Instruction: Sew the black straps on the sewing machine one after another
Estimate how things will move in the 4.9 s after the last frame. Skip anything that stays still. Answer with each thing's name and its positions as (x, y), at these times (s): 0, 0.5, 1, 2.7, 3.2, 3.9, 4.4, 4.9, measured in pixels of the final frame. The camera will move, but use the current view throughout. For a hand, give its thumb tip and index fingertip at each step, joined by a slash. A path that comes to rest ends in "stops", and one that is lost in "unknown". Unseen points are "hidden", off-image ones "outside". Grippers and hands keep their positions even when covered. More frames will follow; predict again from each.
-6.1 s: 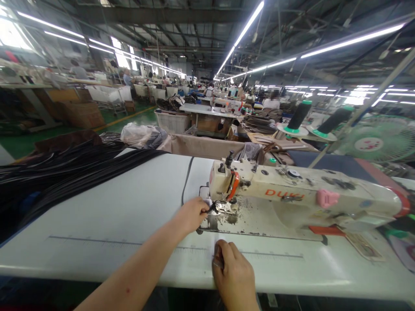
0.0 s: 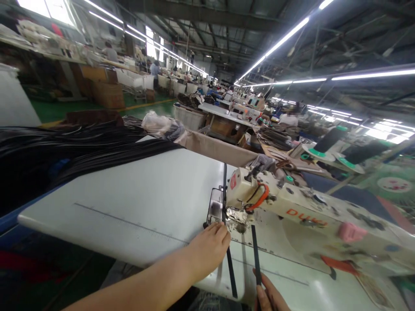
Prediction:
black strap: (224, 194) (223, 179) (225, 176) hidden (228, 171) (212, 169) (193, 176) (183, 177)
black strap: hidden hidden (247, 256) (224, 238) (224, 236) (226, 225) (225, 219) (225, 219)
small thread snips: hidden hidden (260, 289) (231, 265) (231, 259) (223, 238) (205, 227) (200, 220)

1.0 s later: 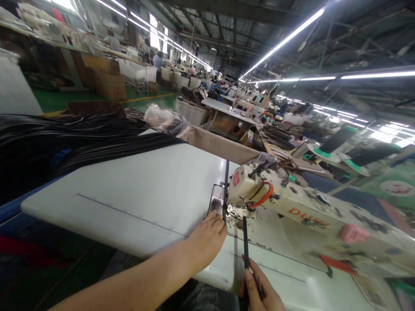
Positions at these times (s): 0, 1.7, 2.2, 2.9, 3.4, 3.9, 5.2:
black strap: (227, 173) hidden (230, 168) (214, 166) (195, 172) (186, 172) (61, 165)
black strap: (246, 252) (224, 234) (224, 232) (227, 221) (226, 215) (226, 215) hidden
small thread snips: (257, 284) (230, 260) (230, 254) (224, 234) (206, 222) (201, 215) hidden
right hand: (247, 268)/(243, 258) (227, 251)/(223, 235) (226, 247)/(223, 232) (222, 237)/(218, 233) (208, 211)/(199, 219) (199, 213)/(200, 222) unknown

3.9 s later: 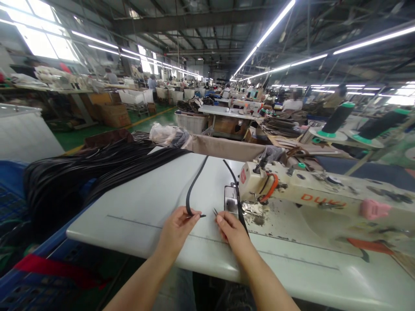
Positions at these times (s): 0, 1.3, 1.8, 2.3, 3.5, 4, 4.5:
black strap: (195, 180) (89, 194) hidden hidden hidden hidden hidden
black strap: (241, 213) hidden hidden (239, 203) (243, 233) (240, 224) (237, 203)
small thread snips: (217, 217) hidden hidden hidden (256, 252) stops
left hand: (198, 215)/(196, 214) (37, 231)/(34, 231) (48, 220)/(46, 223) (161, 199)/(167, 191) (245, 239)/(243, 220) (244, 236)/(244, 220) (243, 236)/(243, 221)

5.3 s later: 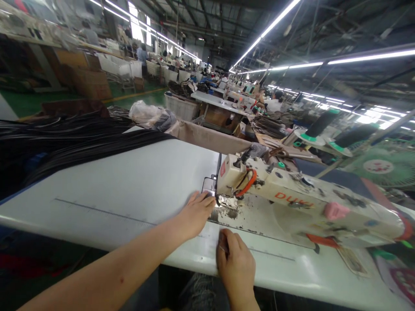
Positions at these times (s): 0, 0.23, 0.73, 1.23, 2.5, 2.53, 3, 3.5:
black strap: (219, 169) (219, 166) (220, 163) hidden (193, 169) (193, 169) (197, 174) (197, 183)
left hand: (206, 211)/(218, 202) (205, 209)/(217, 203) (215, 189)/(221, 189) unknown

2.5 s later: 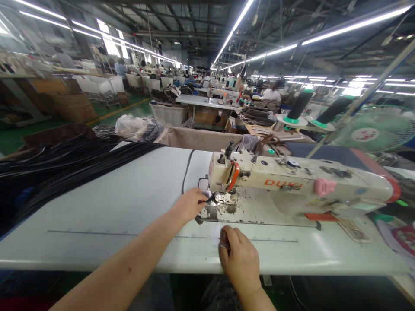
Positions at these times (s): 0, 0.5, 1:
black strap: (185, 174) (191, 178) (191, 187)
left hand: (205, 203)/(208, 202) (211, 209)/(212, 209) (211, 223)/(215, 209)

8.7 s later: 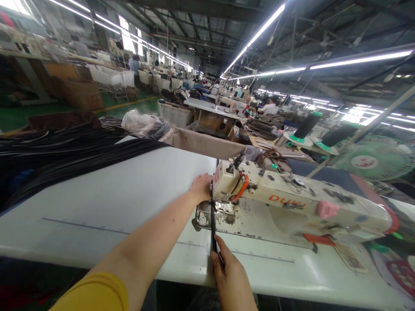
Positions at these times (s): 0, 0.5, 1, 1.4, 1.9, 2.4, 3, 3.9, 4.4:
black strap: (217, 164) (215, 166) (210, 167) (198, 166) (173, 175) (161, 179) (157, 181) hidden hidden
black strap: (213, 229) (213, 226) (214, 226) (212, 219) (212, 218) (212, 218) (211, 209) hidden hidden
small thread snips: (220, 259) (219, 254) (221, 251) (219, 243) (195, 229) (180, 223) hidden hidden hidden
left hand: (215, 192)/(215, 179) (210, 190)/(215, 191) (210, 184)/(208, 185) (204, 178)/(200, 182) (180, 200)/(178, 200) (164, 222)/(162, 219) (140, 213)/(142, 211) unknown
right hand: (216, 251)/(213, 234) (215, 247)/(212, 231) (216, 245)/(216, 229) (216, 241)/(212, 236) (193, 223)/(189, 232) (181, 212)/(174, 225) (216, 239)/(214, 219) unknown

